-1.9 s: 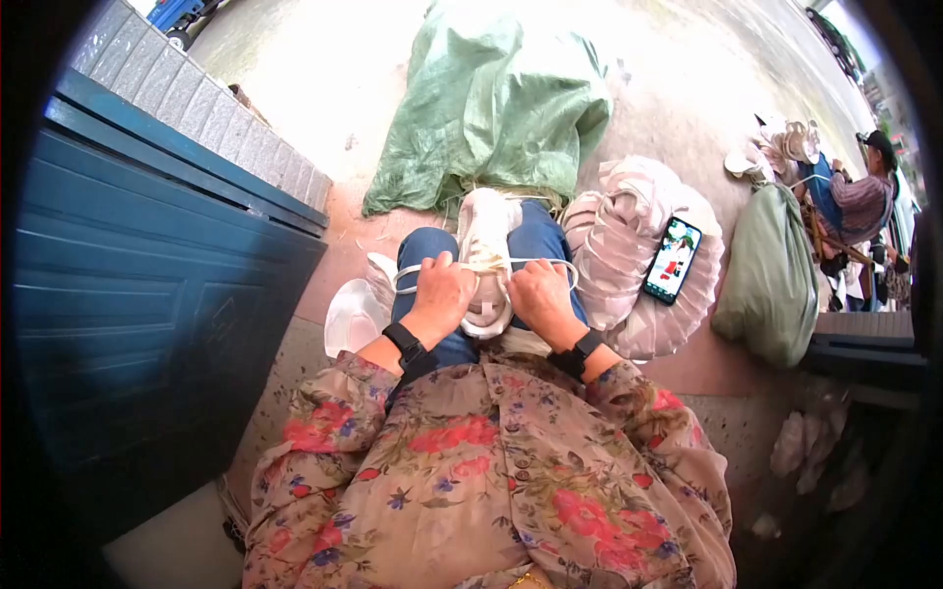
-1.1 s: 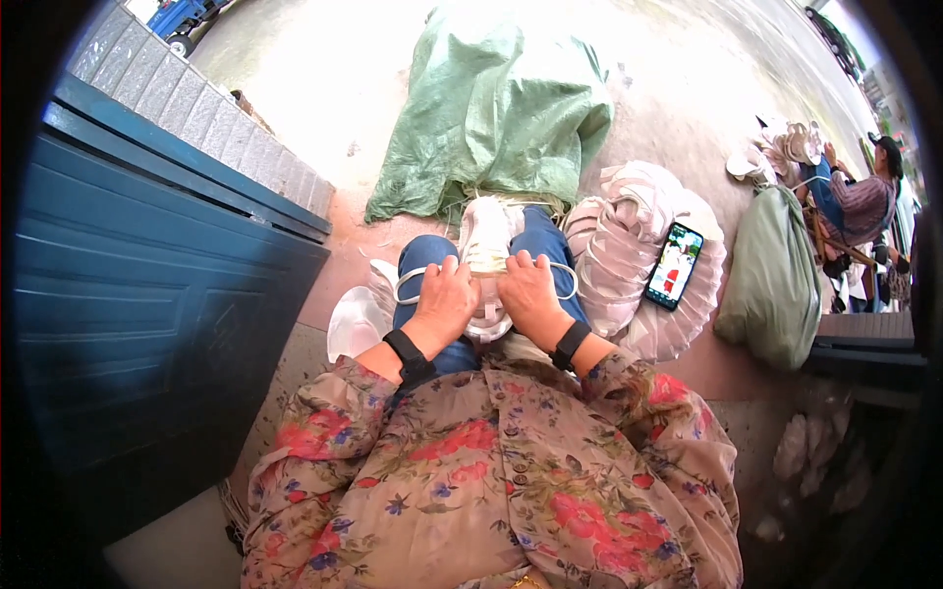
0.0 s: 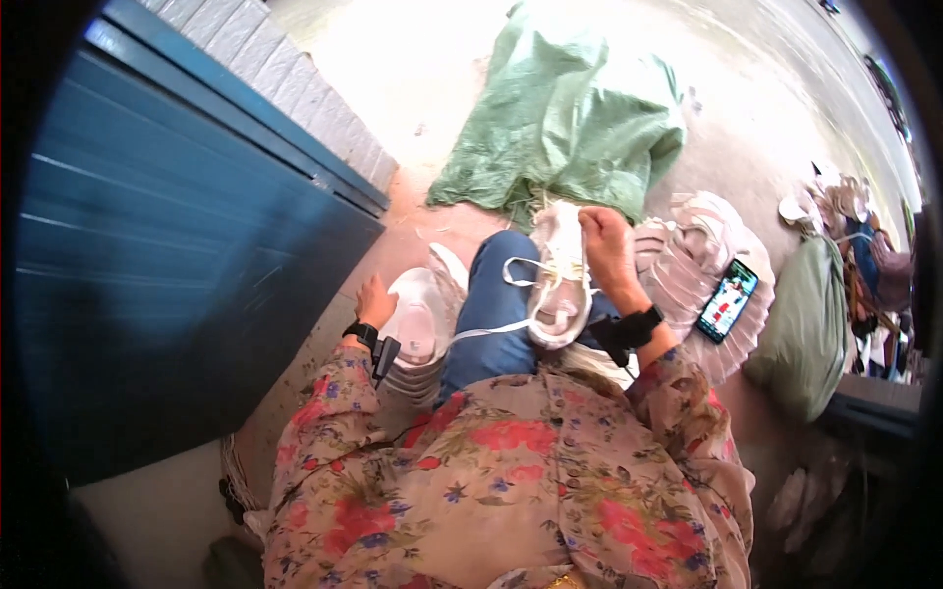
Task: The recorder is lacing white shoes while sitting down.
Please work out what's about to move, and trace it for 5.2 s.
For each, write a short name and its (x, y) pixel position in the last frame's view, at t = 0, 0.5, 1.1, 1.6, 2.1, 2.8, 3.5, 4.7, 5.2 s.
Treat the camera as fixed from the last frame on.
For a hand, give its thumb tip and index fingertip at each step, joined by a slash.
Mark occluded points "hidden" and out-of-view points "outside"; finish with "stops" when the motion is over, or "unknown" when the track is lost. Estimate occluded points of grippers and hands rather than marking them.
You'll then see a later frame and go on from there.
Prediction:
white mesh shoe upper: (417, 315) (390, 305) (414, 244) (579, 287) (576, 310) (562, 289) (581, 283) (581, 283) (573, 278)
white flat shoelace: (551, 271) (536, 294) (536, 294) (536, 294) (536, 294) hidden hidden hidden hidden
white flat shoelace: hidden hidden hidden hidden hidden hidden (601, 355) (569, 295) (569, 270)
left hand: (391, 291)/(376, 270) (366, 290)/(365, 293) (434, 202)/(424, 213) (510, 311)/(493, 326) (521, 320)/(503, 332) (524, 316)/(510, 323) (588, 361)/(588, 353) (537, 307)/(544, 295) (553, 328)/(565, 317)
right hand: (583, 216)/(583, 216) (623, 257)/(624, 260) (433, 265)/(428, 254) (612, 283)/(589, 265) (594, 323)/(616, 304) (567, 317)/(578, 300) (614, 360)/(612, 356) (596, 283)/(588, 300) (580, 271)/(574, 273)

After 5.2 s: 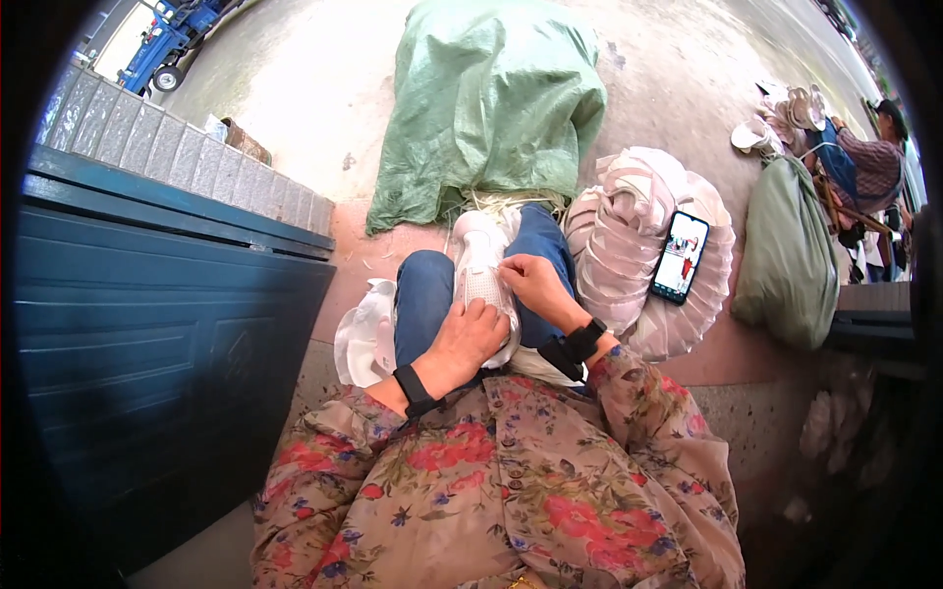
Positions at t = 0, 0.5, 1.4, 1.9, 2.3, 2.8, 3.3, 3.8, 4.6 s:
white flat shoelace: (494, 272) (479, 270) (479, 270) (477, 269) (474, 268) (475, 265) (479, 271) (470, 274) (494, 253)
left hand: (489, 335)/(498, 321) (471, 277)/(466, 272) (475, 274)/(469, 271) (473, 271)/(468, 271) (474, 276)/(465, 265) (466, 270)/(460, 267) (137, 339)/(139, 334) (346, 247)/(350, 237) (489, 266)/(494, 272)
right hand: (503, 271)/(501, 274) (496, 269)/(497, 269) (492, 271)/(496, 268) (487, 268)/(489, 269) (489, 265)/(485, 263) (487, 266)/(487, 254) (776, 276)/(772, 267) (661, 252)/(652, 247) (506, 267)/(504, 264)

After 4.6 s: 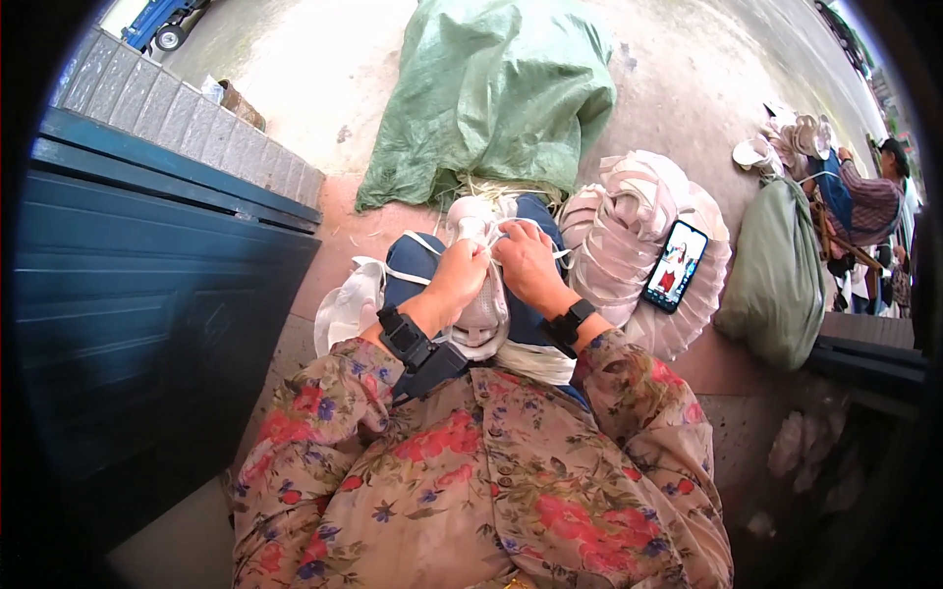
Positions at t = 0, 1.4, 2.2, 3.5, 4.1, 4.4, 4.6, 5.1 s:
white flat shoelace: (491, 241) (473, 253) (505, 265) (470, 261) (490, 275) (509, 283) (502, 281) (487, 274)
left hand: (484, 255)/(489, 261) (465, 264)/(456, 264) (475, 254)/(466, 248) (454, 258)/(455, 250) (482, 317)/(495, 306) (561, 387)/(577, 378) (500, 289)/(501, 286) (478, 284)/(479, 281)
right hand: (501, 257)/(500, 254) (495, 273)/(492, 268) (825, 239)/(813, 230) (471, 276)/(475, 277) (500, 327)/(507, 337) (558, 266)/(539, 270) (524, 269)/(506, 270) (489, 272)/(475, 273)

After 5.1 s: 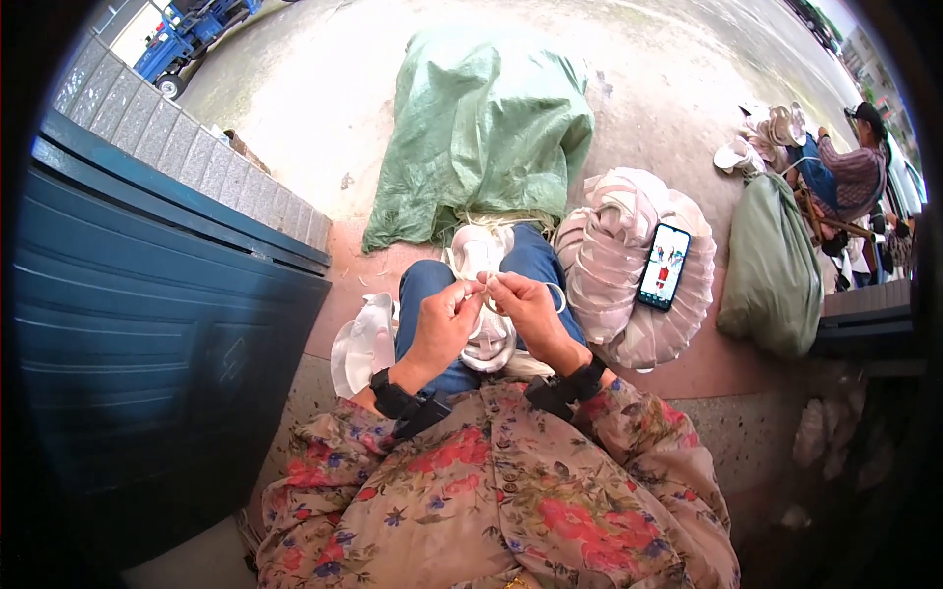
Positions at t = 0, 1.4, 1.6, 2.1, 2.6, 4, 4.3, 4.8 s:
white flat shoelace: (488, 286) (495, 267) (504, 268) (511, 258) (496, 255) (486, 275) stops
left hand: (480, 295)/(482, 293) (473, 264)/(474, 254) (488, 267)/(493, 254) (496, 271)/(498, 256) (491, 248)/(495, 245) (469, 279)/(464, 284) (466, 274)/(466, 279) (475, 242)/(471, 241)
right hand: (489, 282)/(477, 286) (798, 26)/outside (807, 34)/(763, 8) (803, 50)/(764, 34) (773, 26)/(734, 18) (498, 323)/(505, 322) (488, 337)/(491, 333) (833, 45)/(810, 13)

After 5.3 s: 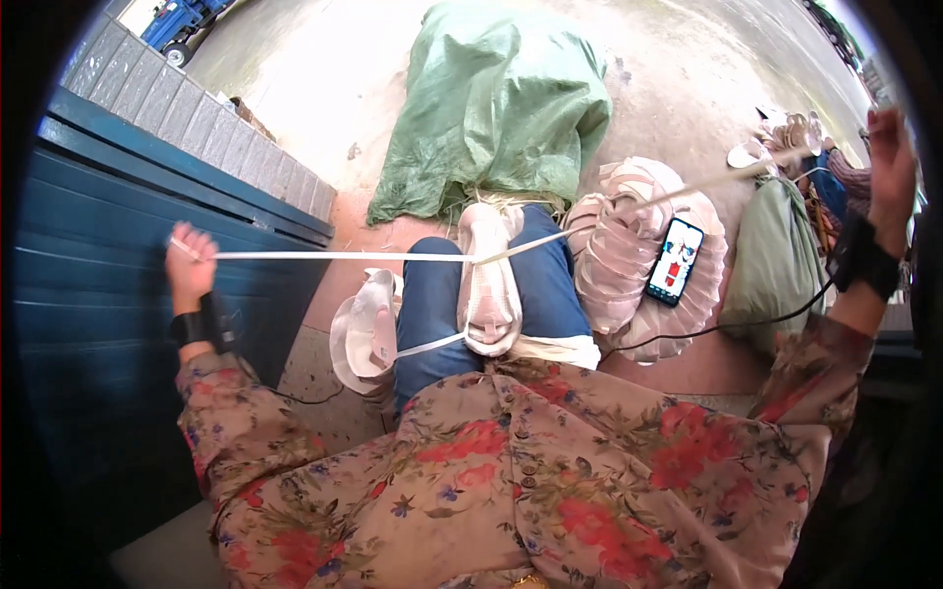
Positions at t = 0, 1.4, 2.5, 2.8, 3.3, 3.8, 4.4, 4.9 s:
white flat shoelace: (485, 259) (479, 264) (485, 267) (496, 262) (501, 244) (511, 267) (475, 267) (479, 267)
left hand: (185, 226)/(188, 239) (454, 273)/(448, 274) (463, 288)/(463, 276) (483, 269)/(476, 266) (497, 233)/(492, 219) (477, 246)/(479, 237) (447, 267)/(451, 243) (446, 263)/(449, 251)
right hand: (881, 125)/(874, 115) (512, 276)/(511, 272) (514, 281)/(516, 279) (512, 278)/(510, 273) (508, 277)/(503, 270) (872, 174)/(858, 188) (480, 286)/(485, 284) (594, 192)/(605, 223)

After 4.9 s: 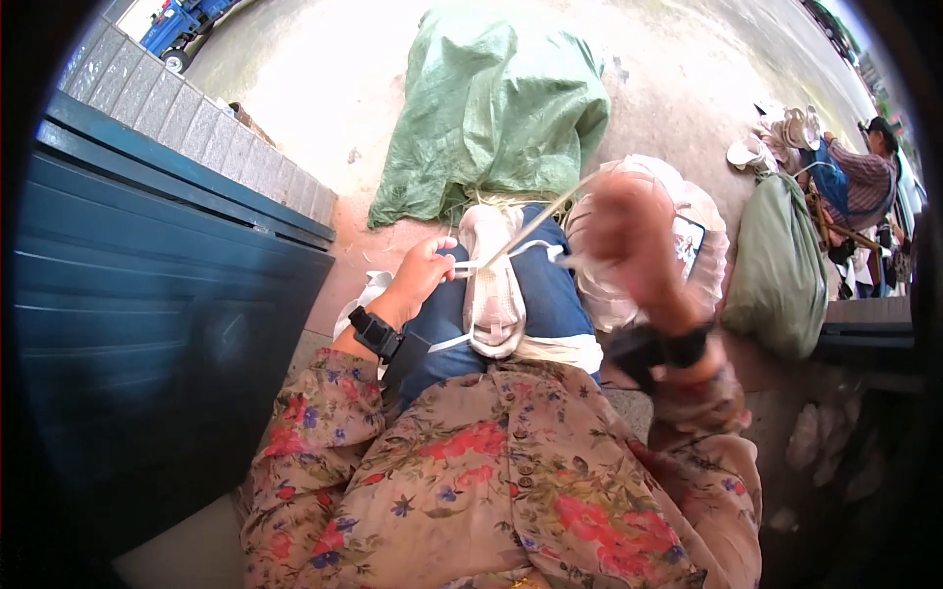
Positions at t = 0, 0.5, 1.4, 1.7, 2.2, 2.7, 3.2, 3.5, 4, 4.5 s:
white flat shoelace: (485, 265) (487, 267) (490, 270) (490, 272) (488, 271) (492, 269) (487, 270) (495, 271) (497, 268) (506, 271)
left hand: (450, 262)/(454, 250) (483, 233)/(490, 241) (459, 271)/(459, 279) (460, 279)/(463, 292) (457, 290)/(455, 291) (468, 282)/(464, 281) (467, 302)/(458, 296) (470, 293)/(470, 285) (487, 259)/(487, 251) (474, 297)/(472, 293)

